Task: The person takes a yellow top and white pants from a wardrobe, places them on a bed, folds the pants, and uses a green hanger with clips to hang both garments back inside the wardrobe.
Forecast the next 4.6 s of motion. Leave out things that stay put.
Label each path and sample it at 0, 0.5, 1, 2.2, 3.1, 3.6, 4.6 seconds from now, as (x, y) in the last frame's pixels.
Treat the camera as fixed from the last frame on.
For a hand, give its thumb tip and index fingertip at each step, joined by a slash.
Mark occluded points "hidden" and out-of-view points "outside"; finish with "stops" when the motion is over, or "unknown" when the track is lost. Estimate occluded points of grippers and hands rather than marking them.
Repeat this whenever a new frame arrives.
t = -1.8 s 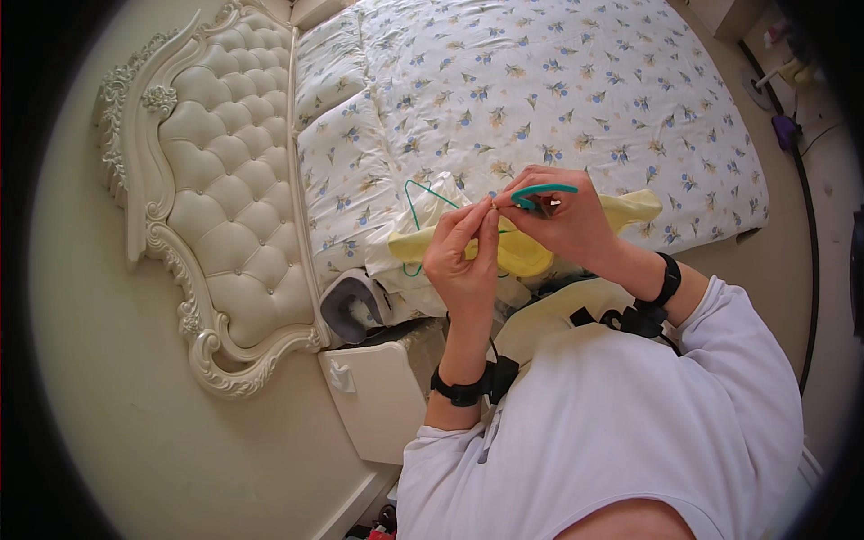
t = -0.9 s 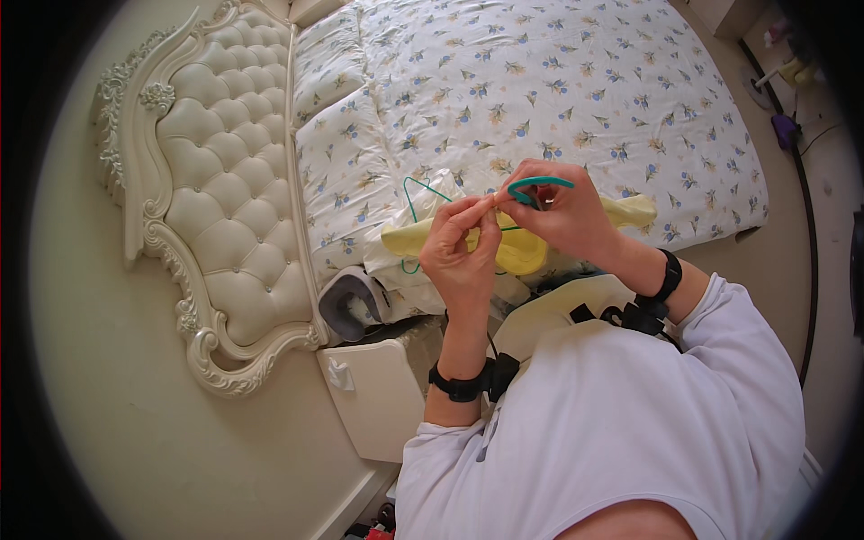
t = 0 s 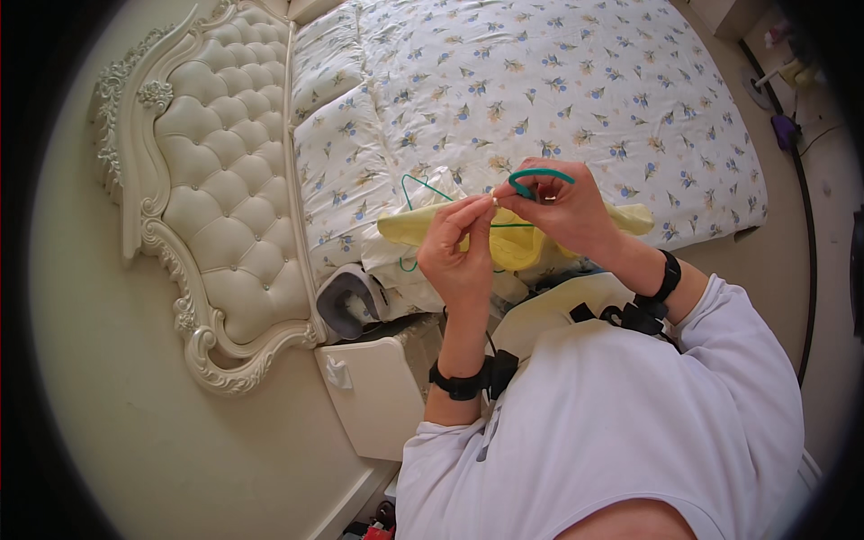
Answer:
left hand: (488, 211)/(483, 200) (497, 212)/(492, 199) (497, 215)/(492, 202) (505, 221)/(498, 206) (513, 233)/(513, 220) (493, 219)/(486, 206) (504, 226)/(496, 211)
right hand: (502, 198)/(503, 191) (508, 200)/(507, 191) (506, 202)/(507, 193) (508, 205)/(511, 201) (509, 206)/(510, 202) (512, 212)/(511, 206) (514, 214)/(512, 206)

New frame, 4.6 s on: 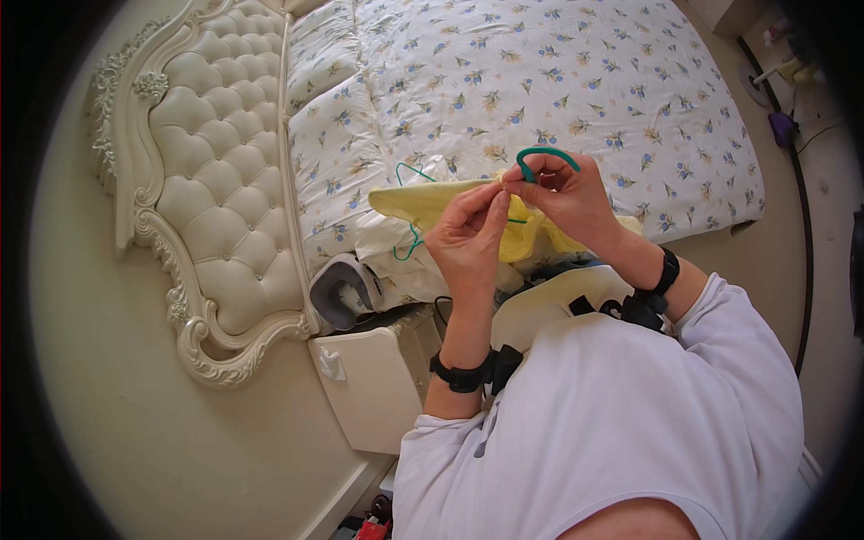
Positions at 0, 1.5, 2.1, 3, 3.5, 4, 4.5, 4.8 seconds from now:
yellow top: (516, 229) (519, 224) (516, 224) (520, 229) (523, 208) (368, 295) (349, 459) (362, 485)
green hanger: (531, 180) (530, 186) (526, 188) (532, 180) (510, 138) (247, 290) (251, 502) (261, 512)
left hand: (500, 197)/(493, 182) (501, 198)/(498, 180) (498, 200)/(494, 183) (502, 198)/(492, 185) (429, 230)/(423, 218) (275, 418)/(285, 413) (298, 532)/(300, 515) (307, 535)/(306, 516)
right hand: (512, 184)/(510, 177) (513, 186)/(515, 179) (507, 188)/(511, 183) (509, 184)/(506, 177) (479, 159)/(471, 141) (360, 191)/(351, 180) (367, 377)/(360, 374) (389, 401)/(384, 395)

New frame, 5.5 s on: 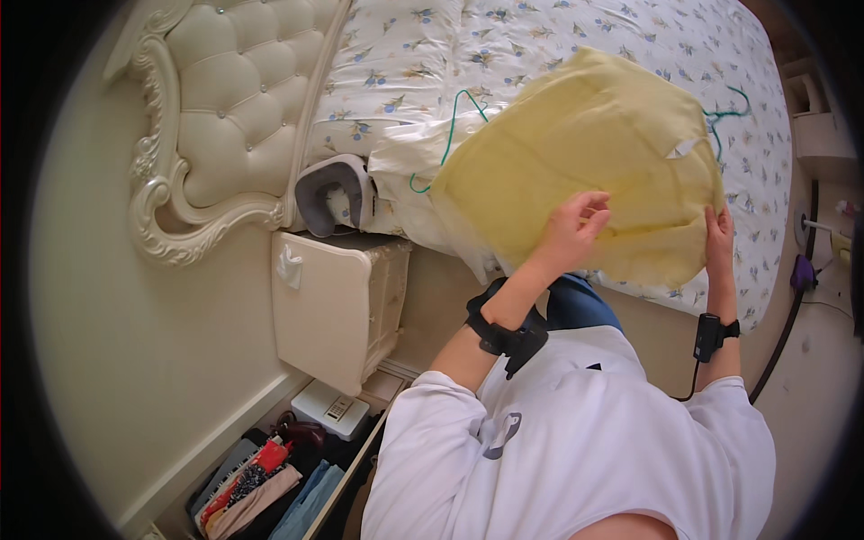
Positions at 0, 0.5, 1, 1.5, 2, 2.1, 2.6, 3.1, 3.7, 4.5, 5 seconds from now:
yellow top: (587, 169) (606, 187) (608, 177) stops
green hanger: (713, 117) (699, 203) stops
green hanger: (454, 142) (486, 160) (565, 151) (622, 177) (614, 196) stops
white pants: (419, 169) (419, 169) (419, 169) (497, 106) (404, 212) (394, 266) (341, 512) outside outside outside outside
left hand: (605, 214)/(605, 198) (461, 173)/(458, 174) (567, 155)/(565, 148) (461, 136)/(459, 137) (294, 251)/(305, 230) (275, 300)/(284, 272) (331, 482)/(308, 476) (361, 496)/(341, 498) (379, 465)/(361, 458) (331, 499)/(319, 498) (326, 525)/(317, 532)
right hand: (707, 207)/(704, 193) (687, 227)/(698, 224) (576, 128)/(575, 125) (638, 146)/(630, 145) (585, 189)/(582, 195) (521, 242)/(512, 237) (286, 484)/(262, 459) outside (370, 509)/(353, 512) (469, 519)/(448, 510) outside/(500, 526)

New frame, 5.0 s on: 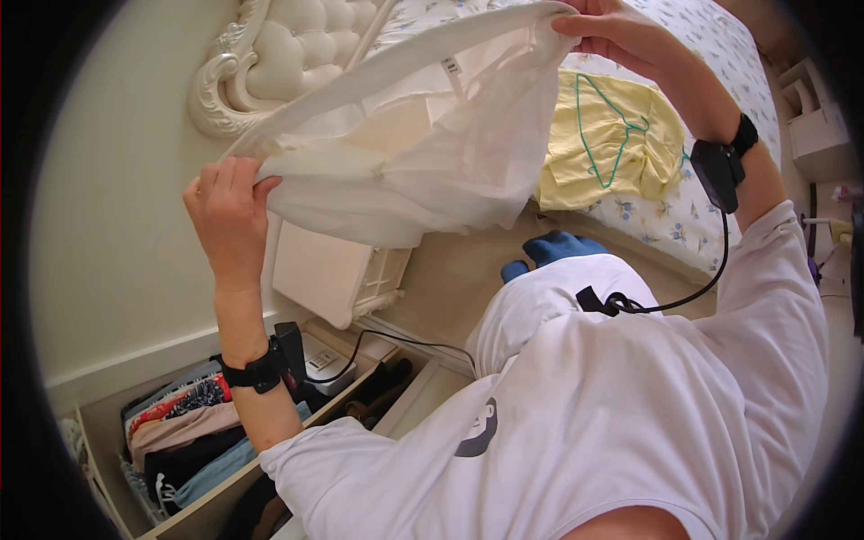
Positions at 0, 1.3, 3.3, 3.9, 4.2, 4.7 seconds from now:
white pants: (419, 142) outside (520, 23) outside outside outside
left hand: (274, 179)/(258, 170) outside (435, 83)/(434, 87) (538, 69)/(536, 66) (525, 64)/(519, 45) (512, 52)/(510, 43)
right hand: (551, 30)/(525, 23) outside (564, 120)/(564, 126) (547, 80)/(545, 82) (521, 57)/(520, 58) (508, 53)/(514, 45)

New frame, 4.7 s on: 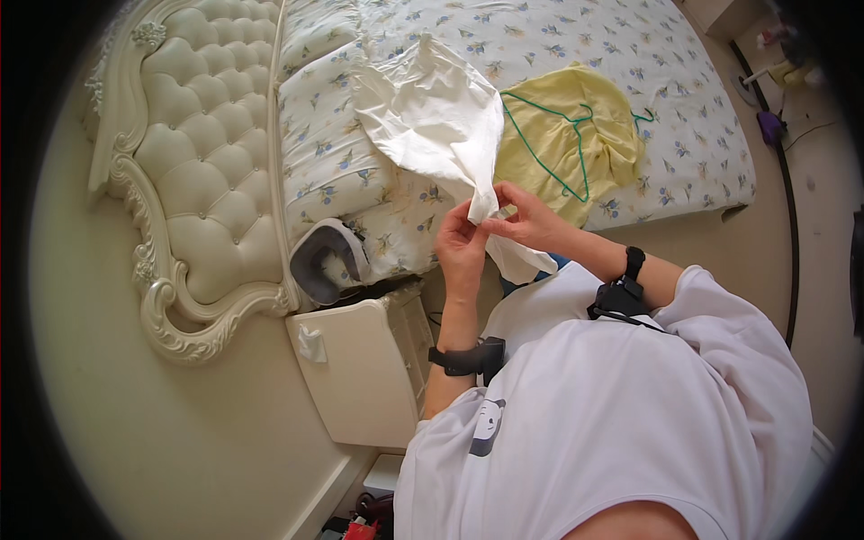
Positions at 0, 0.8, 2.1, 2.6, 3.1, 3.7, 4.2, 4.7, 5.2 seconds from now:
white pants: (439, 121) (441, 122) (223, 0) outside hidden (465, 140) (474, 175) (414, 133) (451, 119)
left hand: (487, 220)/(474, 200) (476, 218)/(513, 215) unknown
right hand: (485, 226)/(481, 201) (473, 85)/(464, 90) unknown

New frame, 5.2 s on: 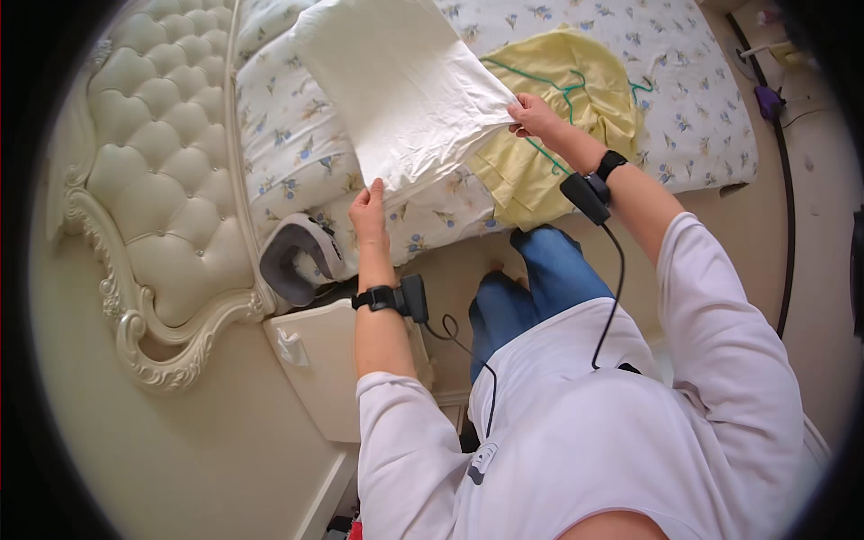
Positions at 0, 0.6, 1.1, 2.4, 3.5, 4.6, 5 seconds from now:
green hanger: (543, 97) (543, 97) (543, 97) (543, 97) (543, 97) outside (333, 40)
white pants: (405, 94) (441, 135) (452, 142) (436, 100) (442, 100) (424, 59) (438, 167)
left hand: (377, 182)/(384, 193) (428, 194)/(434, 201) (453, 183)/(438, 175) (413, 144)/(413, 148) (426, 104)/(416, 88) (397, 94)/(392, 82) (438, 228)/(404, 177)
right hand: (505, 107)/(503, 109) (505, 160)/(513, 151) (486, 162)/(482, 147) (478, 111)/(479, 110) (462, 87)/(461, 69) outside (366, 46)/(349, 48)

